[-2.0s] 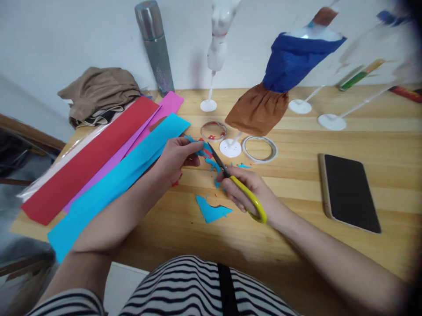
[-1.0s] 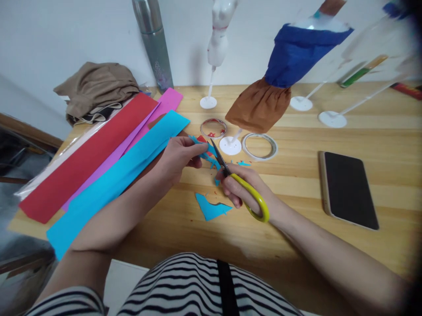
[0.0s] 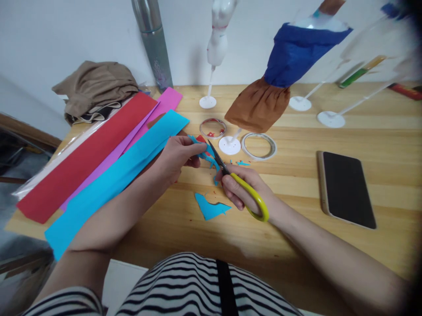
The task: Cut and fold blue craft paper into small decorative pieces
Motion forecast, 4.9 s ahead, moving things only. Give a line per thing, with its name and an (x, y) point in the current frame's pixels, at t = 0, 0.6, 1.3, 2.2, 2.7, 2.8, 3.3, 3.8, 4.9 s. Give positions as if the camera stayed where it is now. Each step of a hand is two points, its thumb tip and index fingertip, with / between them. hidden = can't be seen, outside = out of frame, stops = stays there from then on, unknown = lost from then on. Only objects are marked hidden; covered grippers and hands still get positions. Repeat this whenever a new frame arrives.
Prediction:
scissors with yellow and red handles: (235, 177) (235, 177) (234, 178) (237, 174) (244, 176) (246, 173) (259, 178) (246, 183) (247, 179)
small blue paper cutout: (205, 152) (204, 152) (204, 152) (203, 150) (209, 154) (212, 160) (220, 184) (217, 180) (220, 183)
left hand: (209, 145)/(202, 152) (207, 144)/(202, 151) (210, 144)/(199, 152) (211, 143)/(203, 148) (215, 142)/(207, 152) (221, 147)/(210, 156) (230, 180)/(219, 183) (227, 178)/(219, 185) (226, 180)/(213, 184)
right hand: (211, 177)/(224, 187) (219, 173)/(221, 187) (217, 173)/(223, 189) (225, 169)/(222, 183) (213, 181)/(222, 177) (216, 183)/(223, 172) (220, 188)/(231, 167) (212, 193)/(224, 173) (213, 192)/(223, 169)

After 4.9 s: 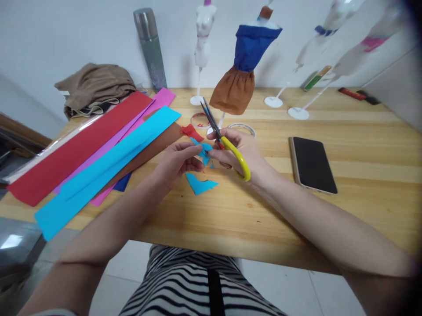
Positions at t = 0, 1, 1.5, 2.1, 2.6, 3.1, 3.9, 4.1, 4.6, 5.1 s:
left hand: (209, 147)/(200, 154) (200, 133)/(203, 150) (203, 138)/(204, 151) (215, 149)/(195, 160) (214, 149)/(195, 157) (216, 149)/(197, 158) (209, 148)/(196, 155) (208, 147)/(195, 154) (204, 144)/(199, 153) (206, 148)/(196, 154)

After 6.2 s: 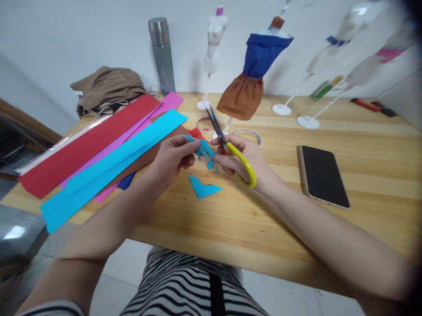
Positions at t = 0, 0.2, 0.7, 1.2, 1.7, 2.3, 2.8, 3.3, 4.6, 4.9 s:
scissors with yellow and red handles: (230, 148) (230, 148) (239, 141) (233, 148) (230, 150) (240, 142) (237, 146) (240, 143) (232, 151) (232, 149)
small blue paper cutout: (205, 150) (204, 148) (208, 153) (209, 157) (209, 154) (211, 156) (214, 158) (213, 153) (209, 162) (210, 160)
left hand: (209, 143)/(196, 148) (206, 137)/(193, 146) (218, 150)/(203, 155) (224, 155)/(209, 159) (217, 160)/(209, 157) (204, 150)/(207, 156) (208, 164)/(211, 166) (214, 145)/(208, 162) (218, 148)/(206, 158) (211, 160)/(207, 155)
right hand: (208, 157)/(212, 146) (208, 156)/(213, 146) (209, 153)/(221, 139) (202, 162)/(216, 144) (203, 163)/(216, 143) (210, 147)/(222, 138) (205, 157)/(217, 143) (206, 154)/(221, 140) (202, 163)/(214, 146) (202, 162)/(215, 145)

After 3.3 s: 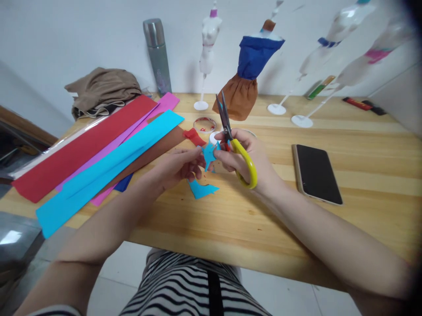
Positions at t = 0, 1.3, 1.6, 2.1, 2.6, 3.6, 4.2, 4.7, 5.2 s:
scissors with yellow and red handles: (235, 144) (227, 152) (227, 150) (227, 150) (224, 152) (230, 147) (229, 148) (227, 148) (231, 148)
small blue paper cutout: (209, 154) (205, 163) (206, 161) (206, 161) (204, 161) (207, 153) (207, 153) (208, 154) (210, 154)
left hand: (210, 146)/(204, 163) (213, 149)/(202, 159) (207, 161)/(203, 156) (208, 157)/(200, 157) (208, 141)/(201, 161) (223, 164)/(211, 167) (221, 162)/(208, 165) (212, 162)/(206, 165) (211, 164)/(204, 169)
right hand: (202, 155)/(216, 141) (198, 164)/(210, 147) (198, 163)/(211, 146) (198, 166)/(214, 149) (200, 165)/(210, 150) (205, 159)/(215, 142) (201, 158)/(214, 143) (198, 162)/(212, 145) (198, 158)/(215, 141)

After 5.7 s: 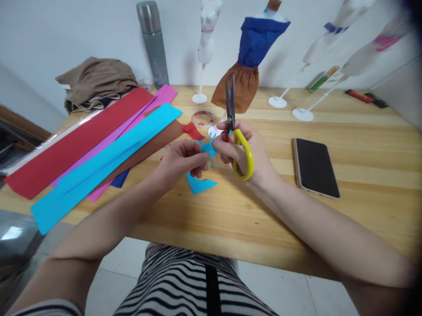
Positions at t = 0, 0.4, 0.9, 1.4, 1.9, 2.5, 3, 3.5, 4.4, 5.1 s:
scissors with yellow and red handles: (236, 134) (239, 134) (233, 138) (232, 138) (233, 137) (233, 136) (232, 138) (230, 140) (228, 142) (223, 144)
left hand: (220, 157)/(204, 161) (213, 146)/(198, 152) (214, 148)/(204, 156) (216, 148)/(204, 158) (192, 120)/(201, 154) (203, 128)/(201, 158) (223, 150)/(208, 163) (219, 149)/(208, 158) (216, 158)/(205, 156) (212, 157)/(203, 157)
right hand: (201, 142)/(218, 129) (207, 137)/(220, 130) (195, 151)/(217, 133) (199, 149)/(216, 133) (202, 149)/(215, 134) (201, 146)/(217, 133) (199, 147)/(216, 134) (197, 151)/(214, 135) (198, 153)/(212, 139) (198, 156)/(210, 143)

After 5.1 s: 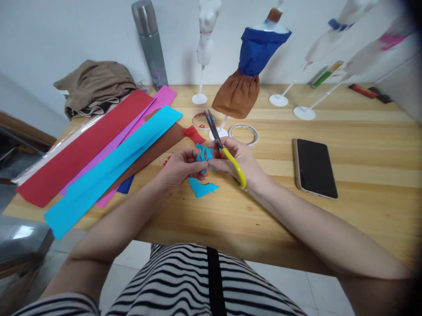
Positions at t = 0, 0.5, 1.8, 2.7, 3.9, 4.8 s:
scissors with yellow and red handles: (226, 152) (226, 152) (239, 164) (237, 171) (233, 193) (229, 195)
small blue paper cutout: (204, 155) (205, 160) (212, 167) (206, 172) (198, 169) (196, 170)
left hand: (215, 165)/(206, 163) (218, 166)/(207, 167) (224, 174)/(215, 175) (224, 177)/(209, 177) (215, 172)/(201, 174) (214, 171)/(200, 174)
right hand: (201, 164)/(212, 150) (200, 164)/(212, 149) (212, 171)/(223, 157) (212, 176)/(219, 166) (211, 195)/(208, 191) (209, 196)/(202, 190)

